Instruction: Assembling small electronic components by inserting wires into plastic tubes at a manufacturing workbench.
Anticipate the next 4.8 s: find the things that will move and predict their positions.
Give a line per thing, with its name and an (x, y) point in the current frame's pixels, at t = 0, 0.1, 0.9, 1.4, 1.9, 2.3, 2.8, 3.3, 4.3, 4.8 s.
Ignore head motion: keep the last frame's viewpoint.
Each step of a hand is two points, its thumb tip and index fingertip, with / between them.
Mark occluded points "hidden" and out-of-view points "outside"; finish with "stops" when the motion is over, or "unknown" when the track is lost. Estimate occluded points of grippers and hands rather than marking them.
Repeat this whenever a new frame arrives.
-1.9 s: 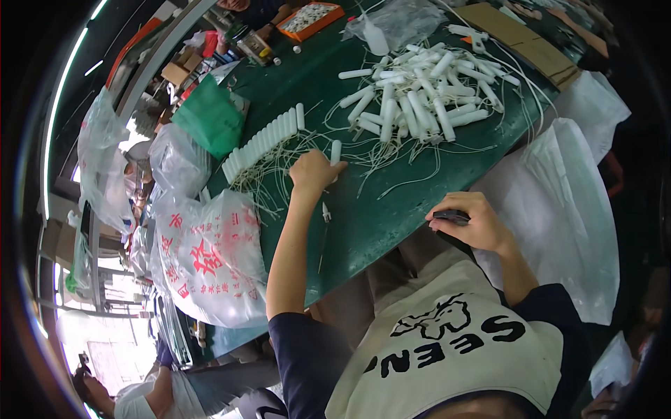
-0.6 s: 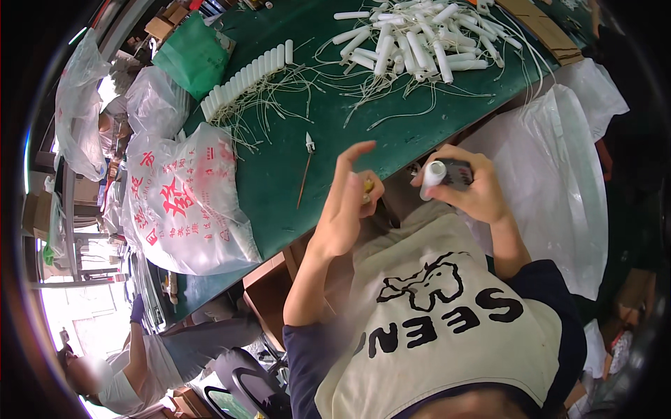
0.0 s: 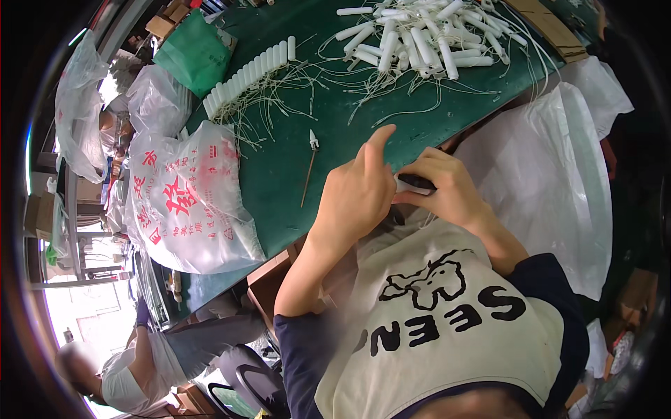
white plastic tube with wires: (411, 186) (412, 190) (392, 189) (394, 187) (396, 184) (388, 184) (391, 190) (386, 186) (391, 195) (417, 182)
small black remote control: (416, 181) (416, 183) (407, 188) (413, 188) (417, 184) (411, 185) (413, 189) (424, 188) (438, 180) (442, 180)
wooden stick with white flame-shaped tip: (311, 157) (311, 157) (311, 157) (311, 157) (318, 143) (392, 173) (395, 174) (384, 170) (392, 180) (353, 156)
left hand: (387, 169)/(381, 129) (392, 168)/(390, 131) (369, 176)/(376, 144) (327, 158)/(309, 152) (305, 158)/(302, 158) (369, 177)/(375, 182) (379, 185)/(385, 180) (371, 181)/(384, 175) (378, 190)/(389, 185) (346, 168)/(352, 162)
right hand: (402, 198)/(404, 172) (402, 195)/(403, 175) (393, 201)/(397, 177) (396, 200)/(398, 177) (393, 196)/(396, 173) (391, 194)/(391, 170) (392, 198)/(396, 178) (401, 190)/(404, 170) (422, 180)/(418, 165) (424, 183)/(423, 167)

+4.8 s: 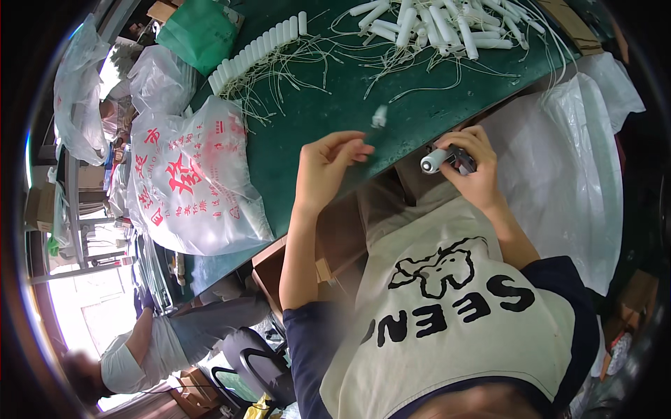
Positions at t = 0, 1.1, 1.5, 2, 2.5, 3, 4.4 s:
white plastic tube with wires: (435, 160) (417, 119) (396, 111) (228, 52) (226, 64) (225, 70) (213, 81)
small black remote control: (461, 159) (439, 139) (433, 127) (480, 116) (479, 108) (472, 117) (467, 130)
wooden stick with white flame-shaped tip: (369, 131) (344, 124) stops
small yellow and black tool: hidden (390, 136) (369, 130) hidden hidden hidden hidden
left hand: (361, 143)/(367, 137) (378, 104)/(406, 124) (398, 128)/(395, 115) (236, 40)/(236, 63) (236, 55)/(222, 71) (241, 77)/(224, 75) (376, 43)/(375, 37)
right hand: (442, 162)/(443, 145) (437, 124)/(427, 108) (419, 128)/(420, 103) (442, 127)/(454, 92) (446, 111)/(457, 90) (442, 119)/(451, 98) (447, 130)/(448, 118)

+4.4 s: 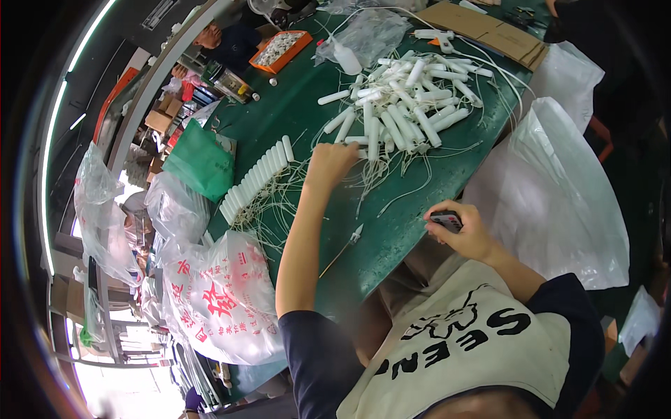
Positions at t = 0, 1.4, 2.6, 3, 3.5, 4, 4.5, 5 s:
white plastic tube with wires: (360, 153) (392, 261) (393, 257) (390, 254) (390, 259) (389, 254) (394, 253) (397, 251)
small black remote control: (447, 220) (437, 244) (436, 239) (430, 239) (424, 245) (424, 245) (427, 244) (430, 243)
small yellow and black tool: hidden hidden hidden hidden (360, 272) (352, 261) (350, 254) hidden
left hand: (354, 154)/(352, 149) (382, 264)/(378, 252) (357, 258)/(363, 231) (355, 253)/(360, 234) (359, 249)/(372, 228) (355, 241)/(351, 202) (351, 232)/(348, 197) (366, 234)/(357, 198)
right hand: (429, 227)/(428, 215) (426, 252)/(423, 240) (422, 258)/(414, 251) (419, 259)/(407, 248) (414, 264)/(403, 251) (413, 261)/(403, 253) (416, 261)/(404, 255) (422, 260)/(409, 252)

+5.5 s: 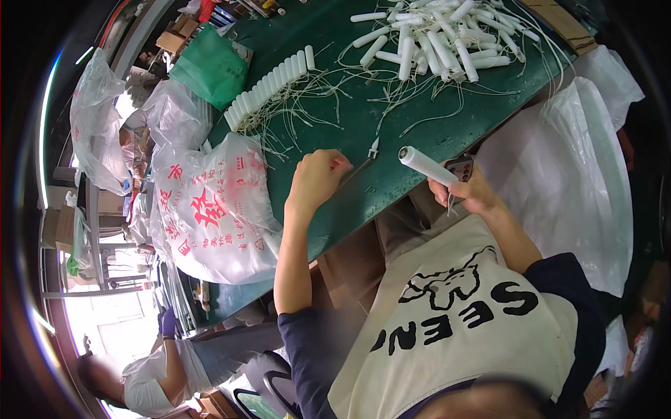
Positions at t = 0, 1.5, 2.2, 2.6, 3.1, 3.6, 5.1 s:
white plastic tube with wires: (428, 167) (422, 192) (411, 214) (414, 215) (413, 212) (423, 194) (412, 158)
small black remote control: (458, 169) (451, 184) (474, 186) (470, 190) (461, 183) (452, 183) (442, 164)
wooden stick with white flame-shaped tip: (363, 164) (404, 166) (408, 201) (413, 204) (413, 201) (397, 165) (355, 165)
left hand: (348, 166)/(343, 164) (401, 184)/(419, 183) (398, 223)/(409, 217) (402, 224)/(415, 218) (402, 221)/(417, 215) (389, 188)/(402, 182) (389, 140)/(407, 159)
right hand: (449, 186)/(430, 177) (440, 206)/(427, 197) (472, 166)/(457, 173) (463, 175)/(454, 187) (455, 175)/(446, 185) (433, 198)/(430, 179) (444, 152)/(433, 136)

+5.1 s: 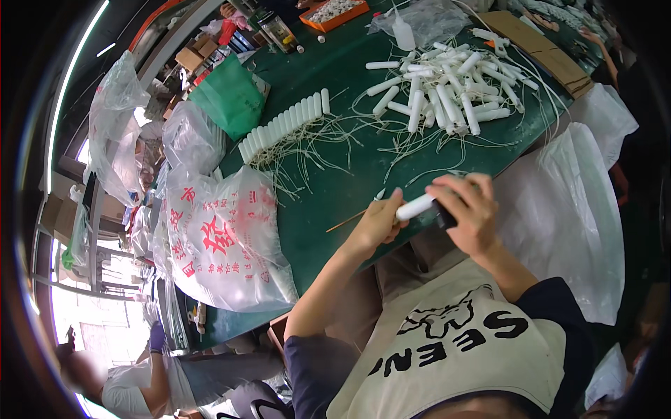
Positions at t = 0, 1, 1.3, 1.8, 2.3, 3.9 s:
white plastic tube with wires: (417, 206) (260, 126) (263, 132) (257, 140) (247, 153) (247, 153)
white plastic tube with wires: (470, 114) (470, 114) (470, 114) (470, 114) (468, 114) (417, 224)
small black remote control: (443, 213) (497, 169) (492, 172) (501, 155) hidden (444, 220)
small yellow and black tool: hidden hidden hidden (264, 133) (299, 213) (386, 227)
left hand: (396, 188)/(411, 206) (267, 125)/(251, 132) (270, 131)/(255, 137) (262, 127)/(271, 123) (292, 202)/(303, 191) (377, 216)/(373, 190)
right hand: (445, 201)/(437, 187) (483, 158)/(478, 153) (480, 162)/(476, 157) (488, 144)/(483, 136) (464, 124)/(478, 113) (423, 247)/(424, 221)

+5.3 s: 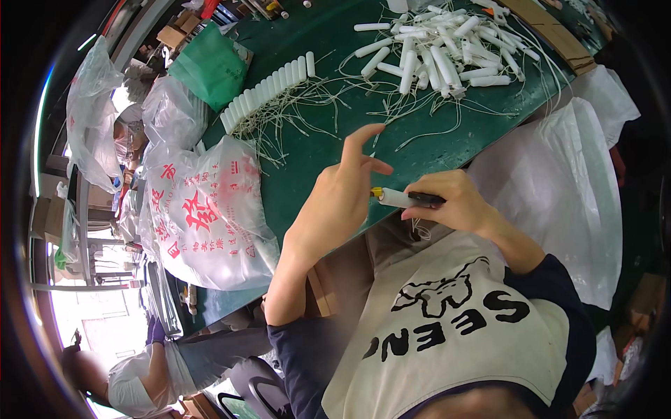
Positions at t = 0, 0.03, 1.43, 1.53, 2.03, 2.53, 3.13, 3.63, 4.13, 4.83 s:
white plastic tube with wires: (398, 199) (398, 199) (410, 187) (410, 187) (401, 205) (404, 219) (406, 204) stops
small black remote control: (427, 198) (427, 198) (436, 191) (437, 192) (435, 205) (433, 207) (474, 186) (449, 185) (463, 186) (456, 184)
wooden stick with white flame-shaped tip: hidden hidden (405, 176) (408, 178) (403, 211) (407, 222) (405, 198) stops
left hand: (370, 172)/(368, 125) (372, 174)/(372, 128) (388, 176)/(389, 185) (387, 178)/(387, 187) (390, 206)/(404, 198) (398, 218)/(411, 216) (391, 203)/(403, 200) (392, 203)/(404, 200) stops
right hand: (408, 218)/(412, 192) (408, 218)/(411, 192) (414, 203)/(421, 181) (415, 203)/(422, 181) (413, 218)/(417, 199) (416, 224)/(416, 204) (471, 170)/(459, 175) (442, 175)/(430, 178) (456, 177)/(449, 185) (453, 177)/(448, 185)

